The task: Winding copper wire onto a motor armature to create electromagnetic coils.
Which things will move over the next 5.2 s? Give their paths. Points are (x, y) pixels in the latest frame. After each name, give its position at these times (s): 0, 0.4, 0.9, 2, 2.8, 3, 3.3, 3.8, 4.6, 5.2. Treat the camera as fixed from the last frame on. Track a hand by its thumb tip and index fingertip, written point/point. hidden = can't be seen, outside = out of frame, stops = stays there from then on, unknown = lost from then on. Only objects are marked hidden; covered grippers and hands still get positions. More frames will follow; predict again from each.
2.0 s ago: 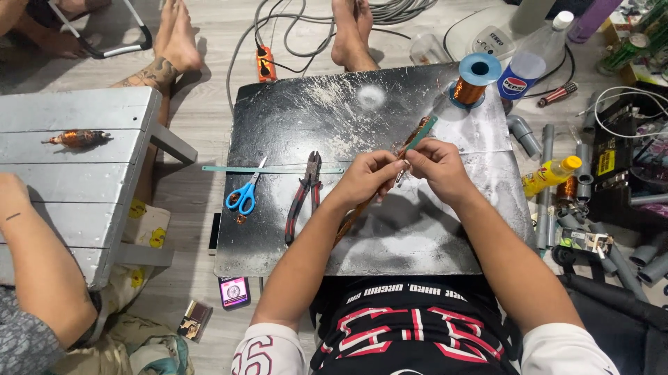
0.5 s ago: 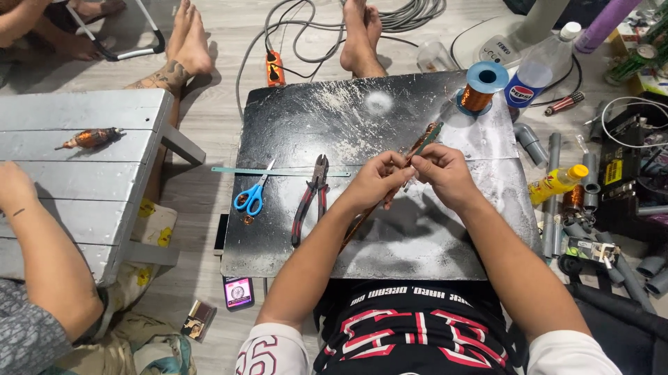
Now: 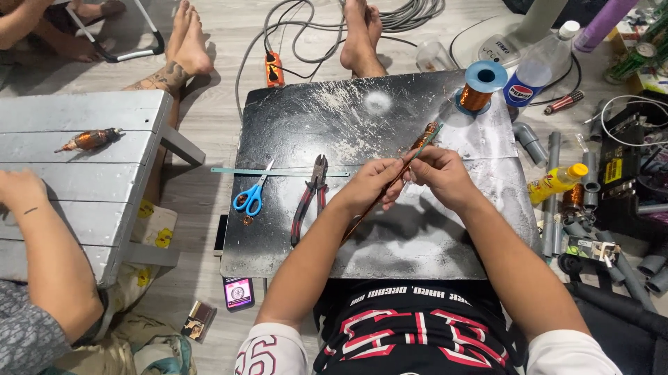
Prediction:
left hand: (400, 158)/(405, 177) (404, 162)/(407, 174) (400, 160)/(411, 168) (405, 161)/(404, 171) (402, 160)/(404, 167) (409, 171)/(399, 162) (407, 165)/(407, 171) (399, 155)/(412, 171) (407, 167)/(400, 161) (400, 157)/(413, 169)

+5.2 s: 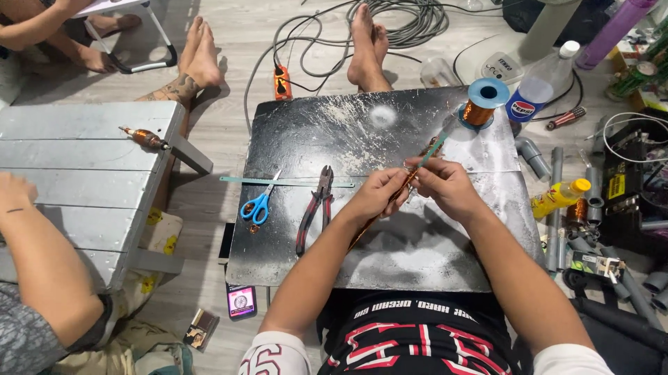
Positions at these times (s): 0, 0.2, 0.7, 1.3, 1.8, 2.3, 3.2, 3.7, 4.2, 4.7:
teal hacksaw blade wrapped in copper wire: (399, 191) (395, 196) (393, 192) (395, 197) (396, 199) (393, 196) (393, 197) (395, 201) (385, 200) (388, 205)
left hand: (402, 169)/(415, 181) (409, 179)/(409, 179) (412, 186)/(404, 173) (410, 180)/(412, 181) (413, 184)/(409, 182) (407, 174)/(408, 178) (412, 188)/(403, 176) (412, 184)/(411, 184) (406, 178)/(398, 177) (407, 182)/(399, 180)
right hand: (415, 168)/(408, 164) (416, 169)/(417, 173) (417, 167)/(410, 166) (421, 165)/(415, 166) (418, 168)/(415, 171) (420, 163)/(418, 161) (415, 166)/(409, 164) (418, 167)/(422, 171) (414, 171)/(407, 166) (413, 171)/(406, 167)

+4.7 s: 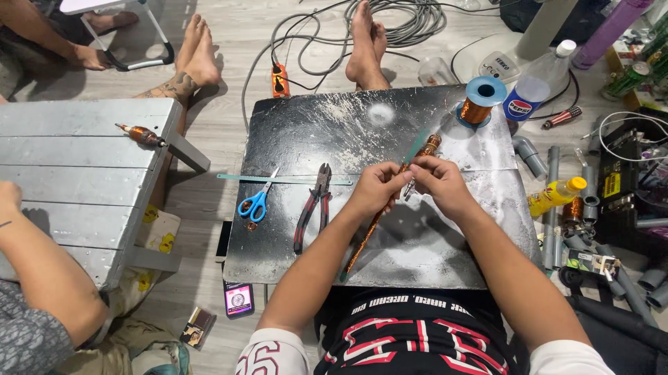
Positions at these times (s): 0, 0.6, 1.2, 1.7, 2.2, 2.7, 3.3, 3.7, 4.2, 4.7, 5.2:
left hand: (407, 177)/(399, 176) (407, 176)/(406, 180) (413, 182)/(404, 181) (402, 166)/(407, 175) (409, 172)/(403, 171) (405, 169)/(411, 179) (412, 180)/(401, 169) (407, 176)/(405, 173) (407, 173)/(409, 174) (412, 181)/(407, 177) (411, 184)/(399, 174)
right hand: (413, 167)/(405, 163) (415, 164)/(410, 165) (411, 169)/(406, 169) (414, 163)/(410, 163) (413, 165)/(407, 158) (413, 166)/(412, 167) (415, 166)/(409, 160) (415, 167)/(407, 156) (415, 165)/(409, 161) (414, 163)/(419, 168) (410, 165)/(404, 159)

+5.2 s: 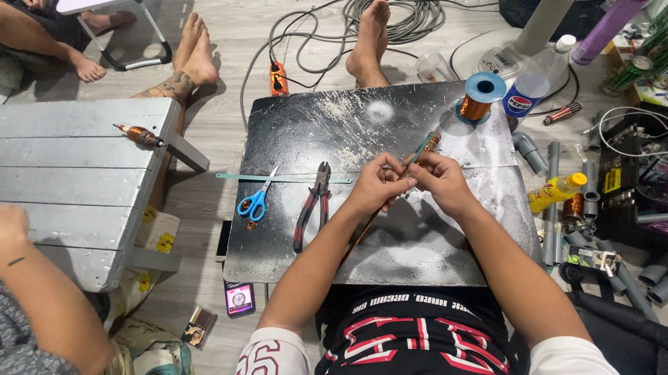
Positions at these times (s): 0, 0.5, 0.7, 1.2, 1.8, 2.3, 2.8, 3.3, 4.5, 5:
left hand: (410, 182)/(398, 172) (407, 173)/(403, 170) (405, 173)/(396, 167) (400, 165)/(408, 171) (411, 178)/(408, 175) (405, 174)/(397, 163) (400, 165)/(408, 174) (409, 177)/(410, 187) (408, 178)/(409, 180) (402, 167)/(408, 174)

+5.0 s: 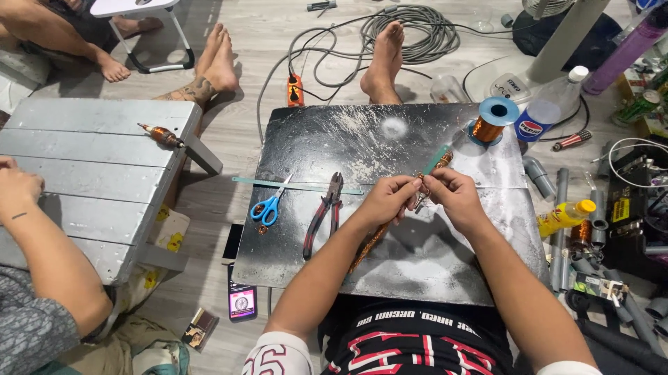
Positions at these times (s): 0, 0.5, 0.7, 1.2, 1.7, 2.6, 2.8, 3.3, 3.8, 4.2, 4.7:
left hand: (416, 181)/(422, 189) (418, 188)/(413, 188) (418, 183)/(420, 188) (415, 190)/(412, 180) (417, 189)/(413, 175) (414, 179)/(422, 190) (426, 193)/(421, 191) (420, 194)/(410, 188) (421, 189)/(418, 195) (425, 192)/(421, 194) (426, 199)/(418, 196)

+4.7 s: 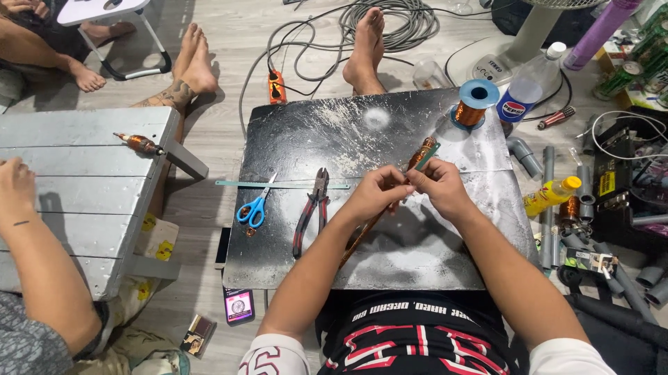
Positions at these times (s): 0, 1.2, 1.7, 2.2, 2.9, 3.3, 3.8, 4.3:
teal hacksaw blade wrapped in copper wire: (388, 205) (387, 204) (389, 193) (390, 199) (389, 196) (389, 208) (380, 197) (376, 187)
left hand: (411, 190)/(403, 187) (403, 179)/(407, 191) (411, 192)/(402, 180) (403, 179)/(403, 187) (411, 189)/(398, 187) (409, 187)/(406, 193) (397, 170)/(395, 164) (387, 158)/(389, 155)
right hand: (408, 171)/(410, 178) (409, 166)/(408, 177) (412, 164)/(406, 178) (409, 166)/(407, 180) (408, 166)/(403, 174) (406, 167)/(412, 178) (408, 159)/(403, 165) (398, 150)/(400, 149)

